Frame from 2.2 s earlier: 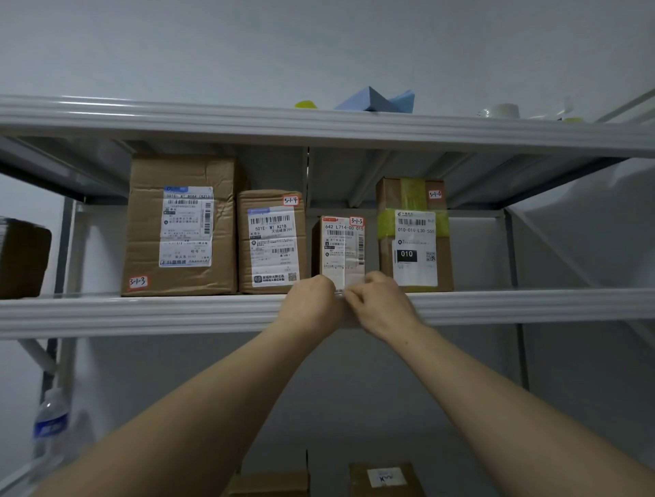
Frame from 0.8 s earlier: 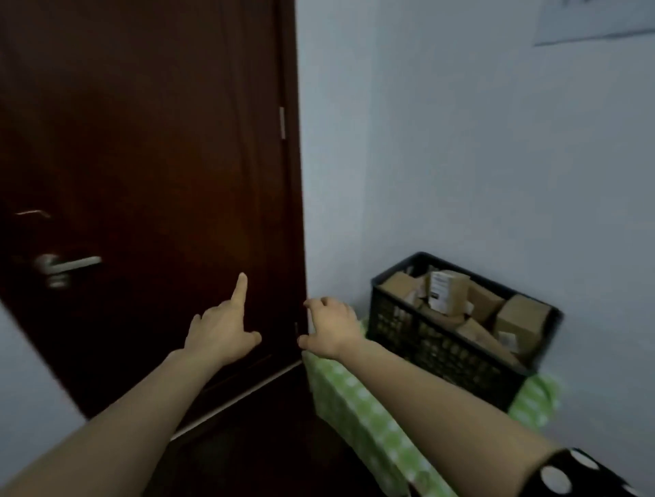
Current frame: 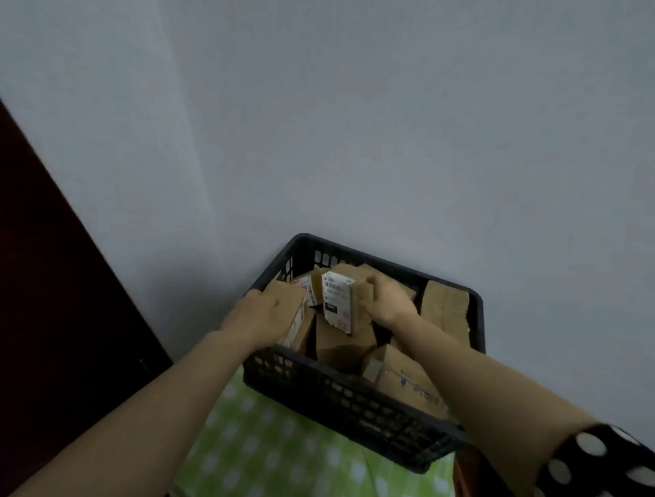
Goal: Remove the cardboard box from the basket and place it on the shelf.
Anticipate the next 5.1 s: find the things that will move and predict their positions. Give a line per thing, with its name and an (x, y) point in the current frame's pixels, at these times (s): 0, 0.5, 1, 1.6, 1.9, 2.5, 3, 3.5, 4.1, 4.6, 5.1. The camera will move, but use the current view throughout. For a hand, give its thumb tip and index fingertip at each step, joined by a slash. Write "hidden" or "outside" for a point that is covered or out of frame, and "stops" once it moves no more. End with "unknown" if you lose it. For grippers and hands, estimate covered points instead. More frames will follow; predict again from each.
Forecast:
small cardboard box with white 060 label: (346, 299) (339, 279) (170, 287) hidden hidden hidden hidden hidden hidden hidden hidden
left hand: (282, 317)/(275, 297) (265, 296)/(263, 293) (183, 318)/(184, 318) unknown
right hand: (358, 300)/(365, 277) (344, 265)/(370, 250) (203, 346)/(200, 317) unknown

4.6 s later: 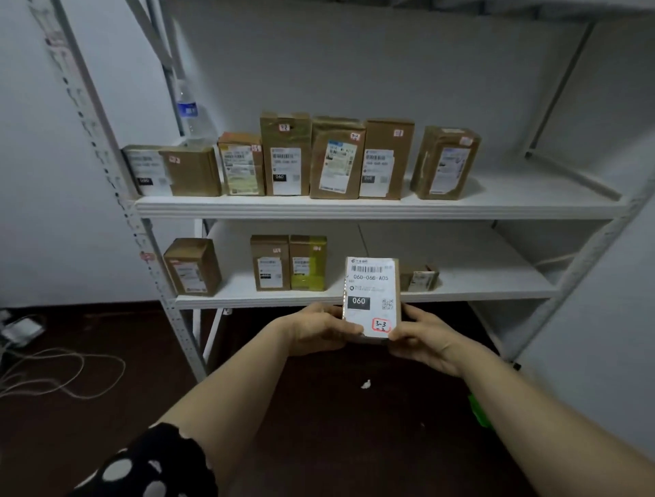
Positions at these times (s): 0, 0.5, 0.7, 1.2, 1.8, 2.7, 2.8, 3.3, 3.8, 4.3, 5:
small cardboard box with white 060 label: (372, 298) (351, 285) (333, 281) (281, 290) (222, 258) (219, 269) (219, 268) (222, 268) (222, 268) hidden hidden
left hand: (361, 338)/(365, 324) (345, 315)/(346, 307) (324, 309)/(329, 299) (253, 313)/(269, 292) (177, 279)/(184, 265) (183, 251)/(189, 237) (183, 252)/(188, 237) (191, 250)/(201, 237) (287, 273)/(298, 269) outside unknown
right hand: (388, 341)/(381, 310) (368, 318)/(359, 294) (349, 312)/(344, 289) (290, 274)/(299, 256) (224, 263)/(232, 238) (226, 270)/(227, 250) (225, 271)/(225, 248) (229, 268)/(233, 247) (323, 338)/(331, 345) unknown

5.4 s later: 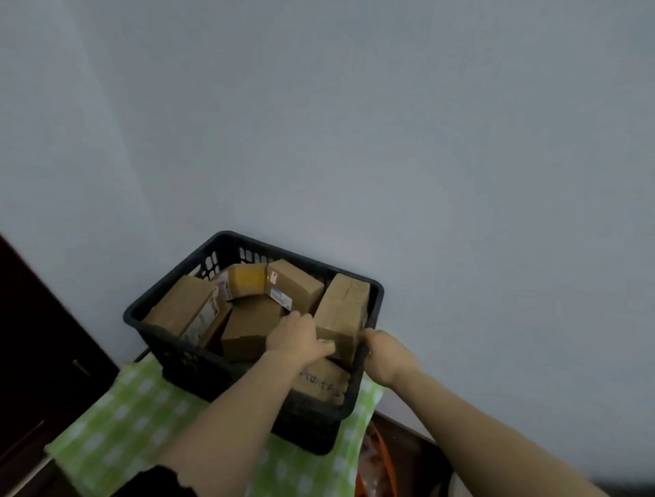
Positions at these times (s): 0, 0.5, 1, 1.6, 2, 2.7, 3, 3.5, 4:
crumpled cardboard box with 3-1-11 sticker: (342, 312) (345, 307) (218, 275) outside hidden outside hidden hidden hidden
left hand: (336, 341)/(315, 327) (360, 316)/(316, 297) (197, 319)/(200, 318) outside unknown
right hand: (364, 357)/(358, 345) (385, 306)/(379, 293) (250, 300)/(233, 298) unknown

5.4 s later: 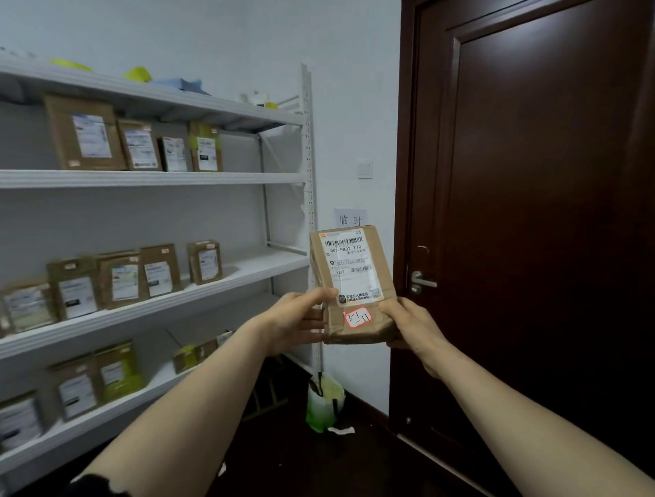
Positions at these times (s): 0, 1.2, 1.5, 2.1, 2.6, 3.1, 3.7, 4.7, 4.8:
crumpled cardboard box with 3-1-11 sticker: (353, 284) (206, 222) (228, 223) (290, 193) (287, 168) (284, 151) (290, 157) (290, 170) (290, 170)
left hand: (336, 294)/(341, 303) (217, 245)/(222, 244) (234, 245)/(238, 245) (283, 214)/(280, 206) (276, 180)/(279, 173) (277, 161)/(276, 155) (283, 166)/(281, 169) (322, 203)/(322, 198) (337, 217)/(340, 211)
right hand: (378, 303)/(373, 303) (250, 253)/(242, 249) (256, 253)/(253, 248) (297, 217)/(294, 215) (292, 181)/(290, 179) (285, 162)/(287, 154) (291, 166)/(293, 162) (333, 204)/(341, 198) (347, 214)/(356, 208)

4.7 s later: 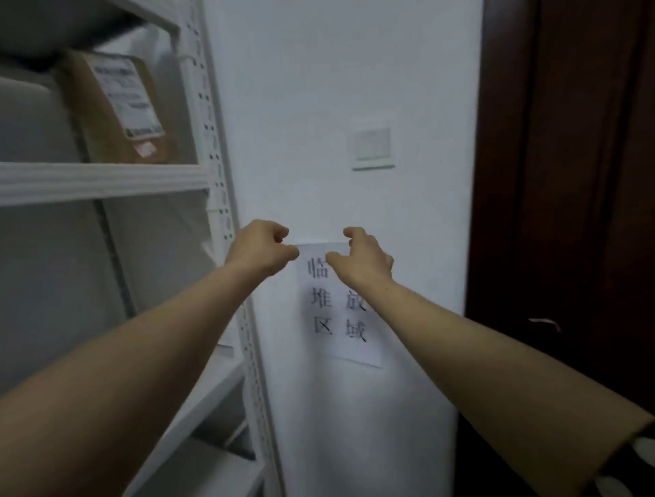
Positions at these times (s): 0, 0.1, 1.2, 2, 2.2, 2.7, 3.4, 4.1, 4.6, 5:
left hand: (292, 252)/(285, 234) (359, 297)/(352, 270) unknown
right hand: (328, 252)/(345, 229) (396, 285)/(411, 258) unknown

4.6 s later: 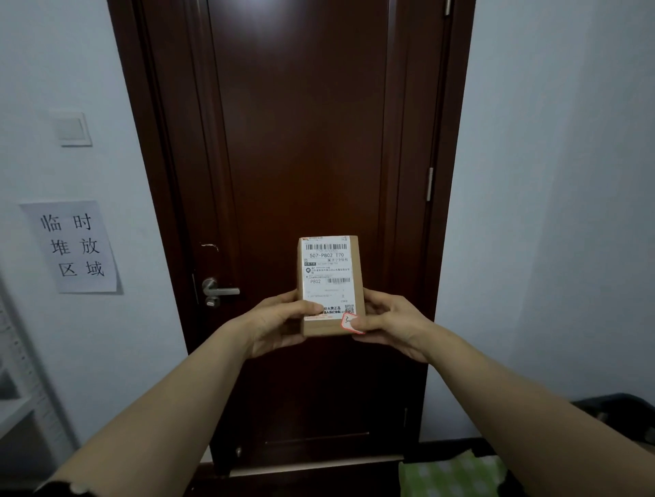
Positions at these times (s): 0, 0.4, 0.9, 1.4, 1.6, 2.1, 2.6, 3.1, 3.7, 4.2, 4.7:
flat cardboard box with 3-1-8 sticker: (331, 285) (317, 279) (298, 278) (246, 271) (193, 262) (36, 249) outside outside outside outside outside
left hand: (324, 314)/(325, 297) (309, 306)/(311, 291) (290, 307)/(293, 292) (237, 300)/(241, 287) (183, 290)/(189, 279) (27, 282)/(34, 270) outside outside outside outside outside
right hand: (350, 328)/(346, 293) (356, 334)/(337, 289) (332, 337)/(322, 289) (303, 321)/(278, 281) (237, 285)/(230, 268) (82, 265)/(75, 257) outside outside outside outside outside

